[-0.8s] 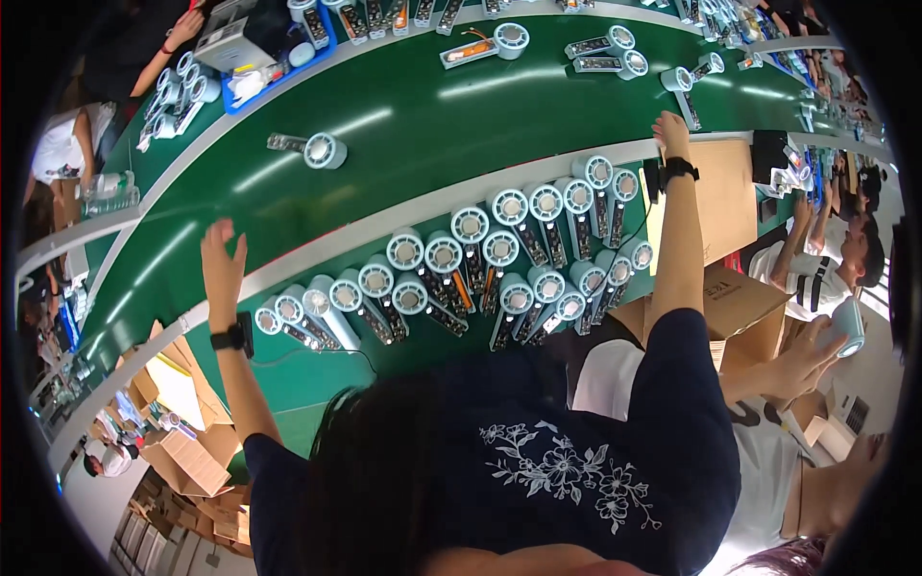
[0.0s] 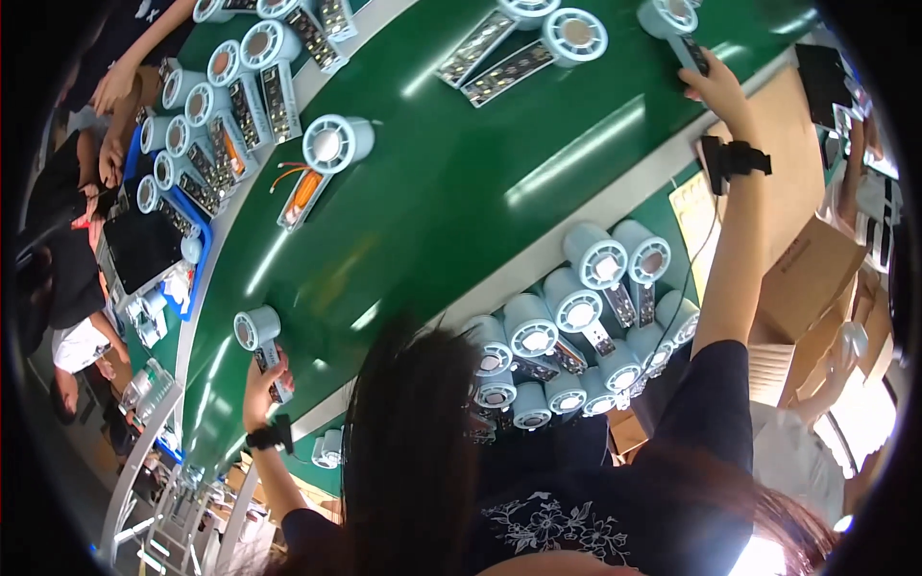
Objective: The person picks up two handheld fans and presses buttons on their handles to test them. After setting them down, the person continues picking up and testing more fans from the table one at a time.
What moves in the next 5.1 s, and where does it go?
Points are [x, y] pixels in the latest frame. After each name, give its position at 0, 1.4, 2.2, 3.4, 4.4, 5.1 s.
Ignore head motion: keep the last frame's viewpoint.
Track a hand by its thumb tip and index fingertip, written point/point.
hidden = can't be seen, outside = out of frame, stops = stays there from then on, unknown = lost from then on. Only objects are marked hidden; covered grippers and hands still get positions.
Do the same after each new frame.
light blue handheld fan: [264, 343] [353, 545] [359, 566] [362, 567] [373, 553] [489, 473]
light blue handheld fan: [677, 32] outside outside outside outside outside
left hand: [285, 365]/[282, 349] [372, 556]/[373, 539] outside/[369, 566] outside/[369, 565] [382, 570]/[385, 550] [488, 501]/[504, 474]
right hand: [678, 70]/[685, 55] [436, 567]/[424, 552] outside/[417, 570] outside/[418, 567] [445, 572]/[437, 560] [562, 503]/[547, 484]

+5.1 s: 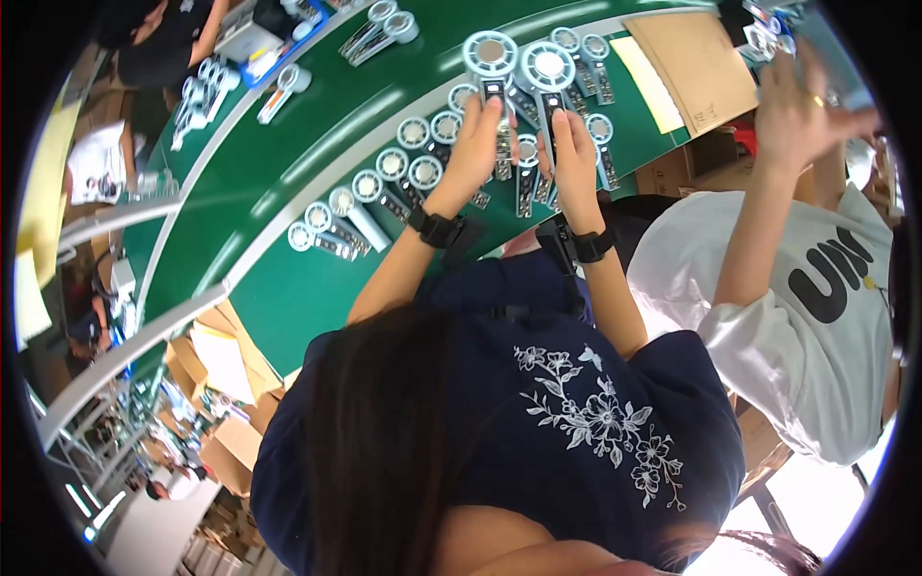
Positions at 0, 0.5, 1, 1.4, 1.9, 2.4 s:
light blue handheld fan: [494, 84] [619, 116] [618, 131] [622, 124] [618, 106] hidden
light blue handheld fan: [550, 94] [664, 116] [656, 127] [646, 115] [614, 69] hidden
light blue handheld fan: outside outside outside outside outside [392, 8]
left hand: [492, 98]/[505, 101] [624, 127]/[623, 135] [626, 144]/[622, 149] [612, 151]/[610, 147] [338, 94]/[352, 86] [373, 70]/[382, 70]
right hand: [557, 113]/[543, 120] [651, 146]/[639, 150] [645, 156]/[637, 159] [635, 146]/[637, 145] [486, 2]/[481, 8] [399, 60]/[416, 53]

